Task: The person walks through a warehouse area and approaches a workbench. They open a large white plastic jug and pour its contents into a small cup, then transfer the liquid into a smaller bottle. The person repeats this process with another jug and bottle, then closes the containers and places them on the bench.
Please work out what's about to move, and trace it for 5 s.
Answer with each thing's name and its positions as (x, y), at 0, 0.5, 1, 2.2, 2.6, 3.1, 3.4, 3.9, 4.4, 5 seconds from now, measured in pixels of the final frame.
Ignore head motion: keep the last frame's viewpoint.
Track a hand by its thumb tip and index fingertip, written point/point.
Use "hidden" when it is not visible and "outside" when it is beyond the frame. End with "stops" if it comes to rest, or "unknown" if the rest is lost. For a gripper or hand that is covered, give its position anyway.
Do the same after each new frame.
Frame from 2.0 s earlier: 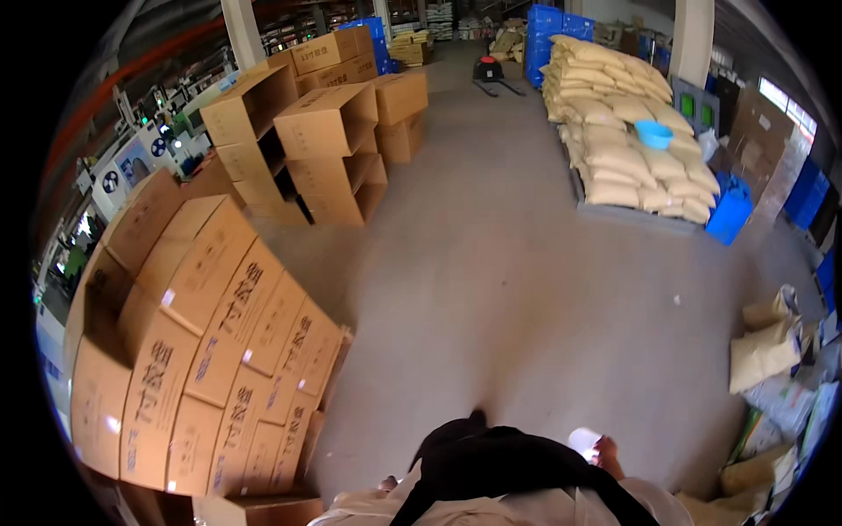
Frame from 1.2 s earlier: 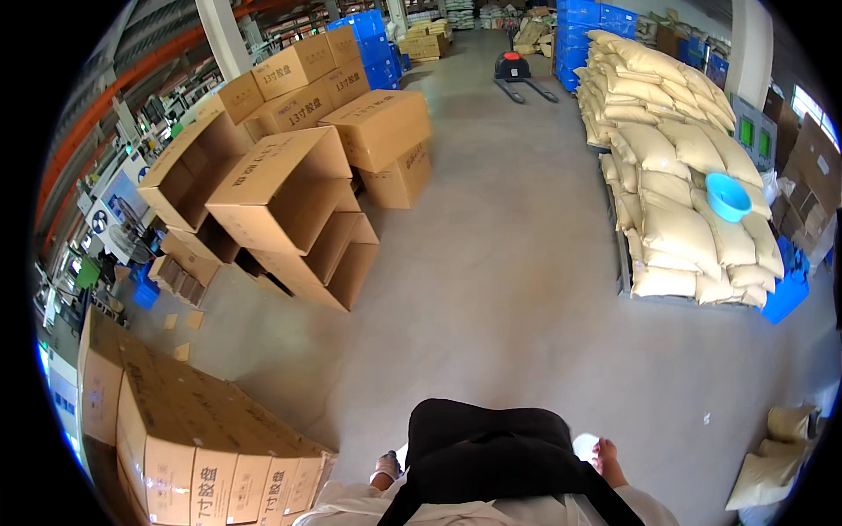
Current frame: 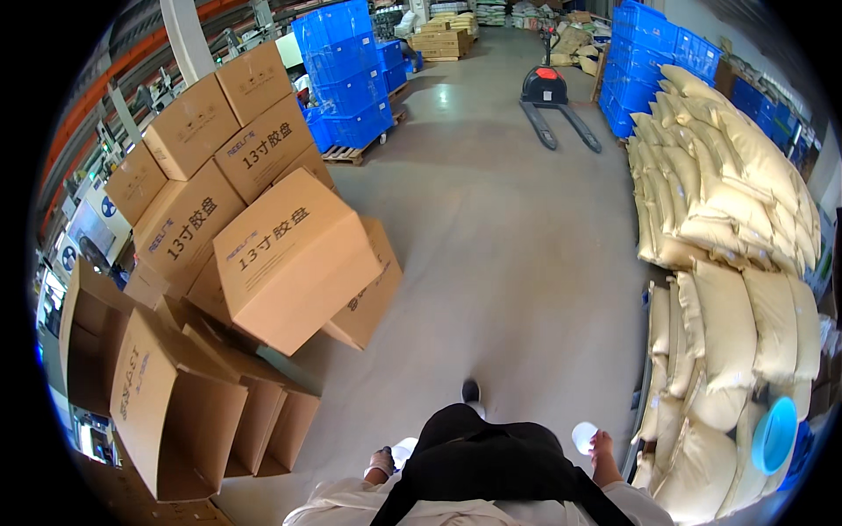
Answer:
translucent plastic wash bottle: (404, 450) (425, 332) (416, 247) (354, 175) hidden hidden hidden hidden (207, 189) (187, 194)
translucent plastic wash bottle: (584, 438) hidden hidden hidden (359, 126) (309, 136) (285, 142) (230, 159) (212, 169) (203, 167)
left hand: (391, 458)/(387, 453) (414, 336)/(411, 341) (404, 247)/(407, 255) (349, 174)/(352, 182) (324, 177)/(328, 184) unknown
right hand: (596, 431)/(591, 436) (578, 301)/(577, 309) (542, 211)/(542, 214) (402, 131)/(405, 133) (359, 120)/(360, 121) (313, 135)/(313, 136) (281, 143)/(282, 143) (229, 155)/(231, 155) (210, 166)/(211, 166) (203, 161)/(204, 161)

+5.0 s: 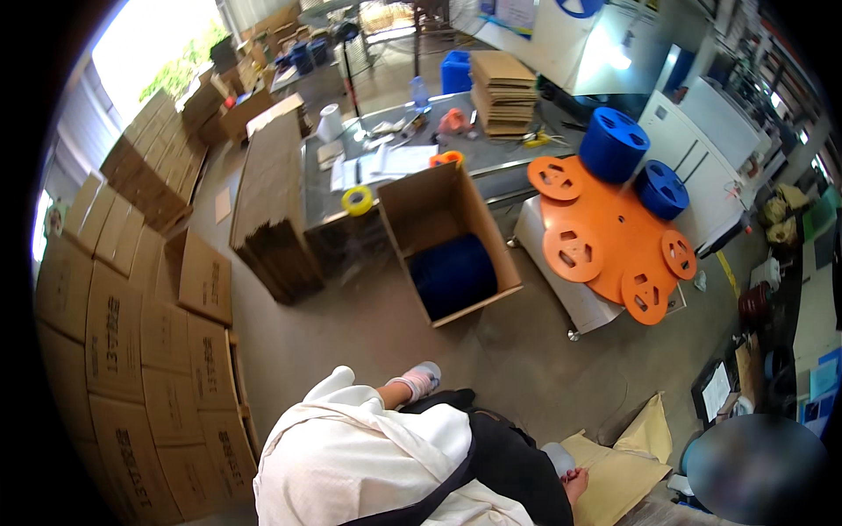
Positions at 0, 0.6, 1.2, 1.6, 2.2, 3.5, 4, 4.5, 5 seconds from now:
translucent plastic wash bottle: (426, 375) (604, 346) (677, 335) (708, 334) (737, 344) (747, 458) (746, 467) stops
translucent plastic wash bottle: (556, 459) (625, 440) (680, 417) (676, 430) (702, 441) (727, 496) stops
left hand: (437, 383)/(433, 381) (615, 342)/(606, 341) (689, 329)/(679, 329) (719, 326)/(713, 326) (748, 338)/(742, 340) (756, 453)/(752, 452) (753, 470)/(750, 466) (759, 466)/(758, 463) (740, 444)/(737, 441)
right hand: (586, 467)/(578, 472) (652, 428)/(647, 429) (691, 426)/(688, 423) (685, 444)/(683, 440) (706, 454)/(706, 450) (732, 498)/(728, 499) (738, 497)/(736, 498) (732, 500)/(731, 507) (748, 472)/(747, 475)

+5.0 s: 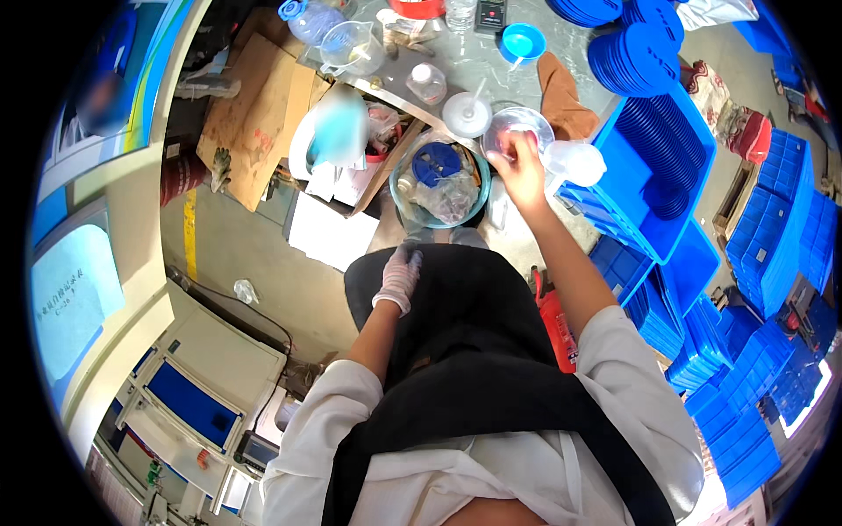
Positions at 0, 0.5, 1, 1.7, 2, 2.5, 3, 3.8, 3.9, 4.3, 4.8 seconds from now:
translucent plastic wash bottle: (466, 116) (462, 116) (465, 117) (467, 118) (467, 118) (468, 116) (467, 107) (475, 99) stops
wash bottle cap with spout and tube: (468, 112) (470, 112) (460, 112) (473, 99) (474, 94) (476, 88) (477, 83) (482, 88) (484, 85) (486, 86) (479, 89)
left hand: (419, 252)/(413, 244) (450, 164)/(431, 132) (484, 129)/(458, 90) (466, 81)/(478, 62) (485, 115)/(478, 75) (485, 117)/(478, 76) (469, 128)/(437, 92) (477, 129)/(449, 95) stops
right hand: (490, 158)/(502, 141) (467, 119)/(486, 105) (461, 109)/(477, 98) (458, 96)/(482, 82) (452, 91)/(487, 85) (467, 91)/(486, 72) (471, 84)/(483, 64) (472, 86)/(493, 64) (474, 82)/(498, 60) (479, 86)/(510, 56) (472, 96)/(507, 55)

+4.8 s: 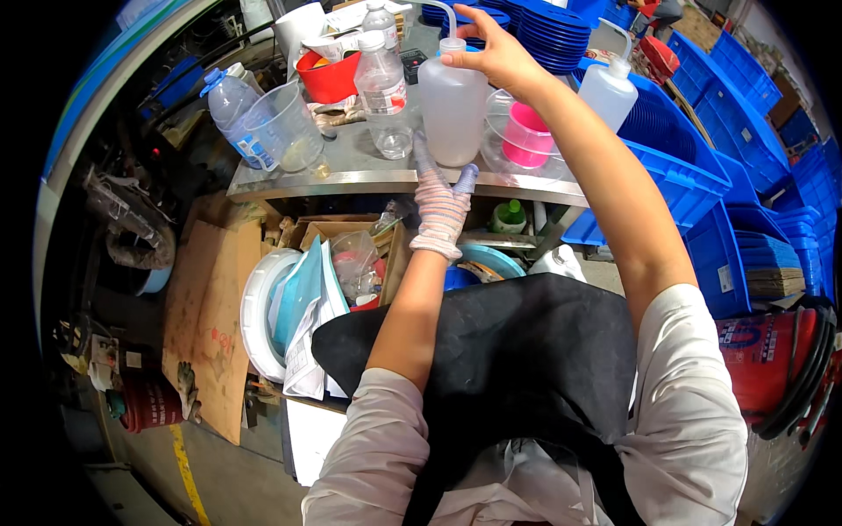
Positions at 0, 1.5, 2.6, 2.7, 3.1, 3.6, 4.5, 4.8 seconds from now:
translucent plastic wash bottle: (606, 97) (606, 97) (606, 97) (606, 97) (606, 97) (606, 97) (596, 114) (598, 123)
wash bottle cap with spout and tube: (453, 47) outside outside (645, 15) (572, 127) (571, 134) stops
left hand: (474, 170)/(416, 135) (446, 165)/(413, 141) (434, 166)/(403, 143) (435, 167)/(403, 144) (442, 167)/(411, 144) (442, 170)/(415, 148) (607, 112)/(576, 59) (625, 111)/(587, 61)
right hand: (449, 60)/(457, 10) outside outside (640, 23)/(653, 5) (574, 143)/(570, 123) (590, 170)/(582, 120) (592, 63)/(617, 66) (595, 60)/(620, 64)

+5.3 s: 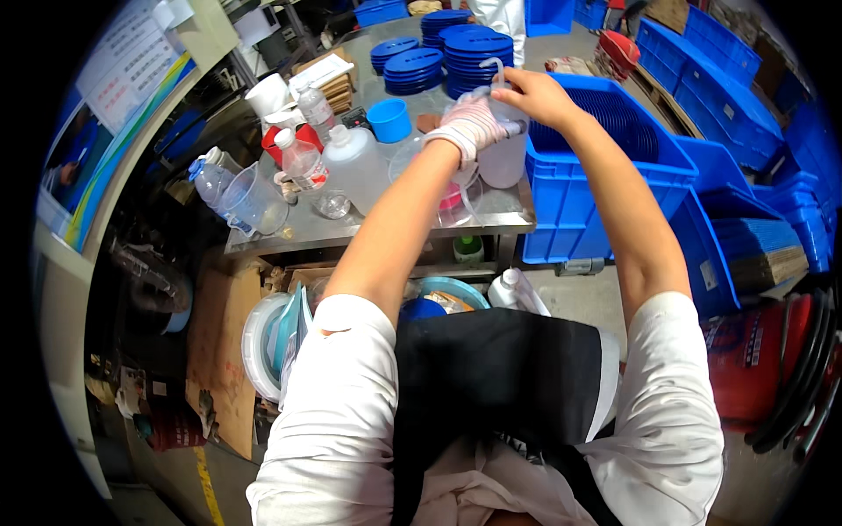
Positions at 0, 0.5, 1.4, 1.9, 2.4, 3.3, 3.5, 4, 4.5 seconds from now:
wash bottle cap with spout and tube: (501, 87) (501, 90) (499, 89) (505, 85) (510, 83) (537, 5) (536, 0) outside (409, 178)
left hand: (522, 128)/(499, 92) (513, 129)/(492, 94) (449, 257)/(452, 220) (461, 313)/(469, 288) (462, 314)/(470, 286) (461, 312)/(468, 284) (462, 310)/(470, 283) stops
right hand: (492, 97)/(501, 83) (487, 95)/(506, 61) (490, 91)/(509, 56) (502, 86)/(521, 53) (497, 86)/(512, 54) (525, 14)/outside (526, 7)/outside outside (427, 182)/(408, 177)

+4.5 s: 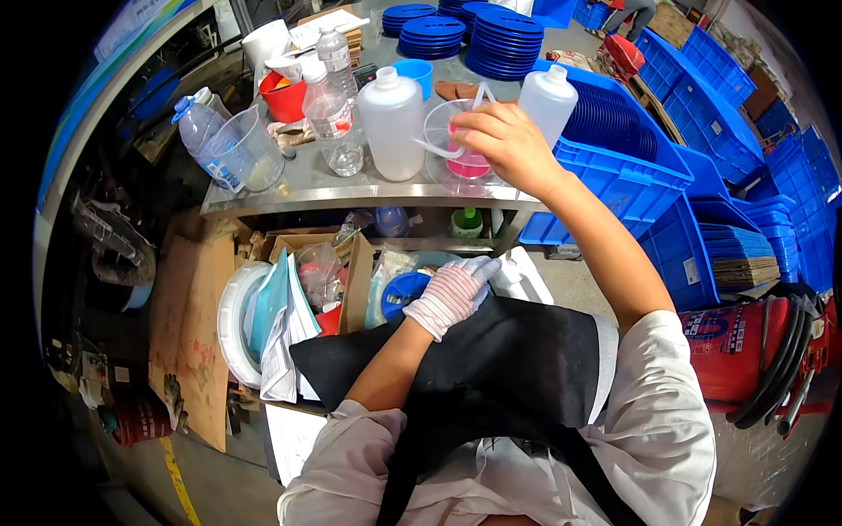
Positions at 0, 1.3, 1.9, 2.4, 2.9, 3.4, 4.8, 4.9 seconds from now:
left hand: (484, 288)/(495, 262) (479, 296)/(484, 284) (451, 397)/(442, 382) (414, 443)/(412, 443) (414, 419)/(408, 419) (441, 404)/(423, 408) (447, 398)/(427, 401) (447, 398)/(427, 400)
right hand: (479, 145)/(462, 135) (523, 264)/(509, 253) (516, 262)/(520, 247) (521, 260)/(516, 243) (510, 265)/(506, 246) (520, 262)/(520, 239) (522, 259)/(519, 243) (528, 259)/(516, 250)

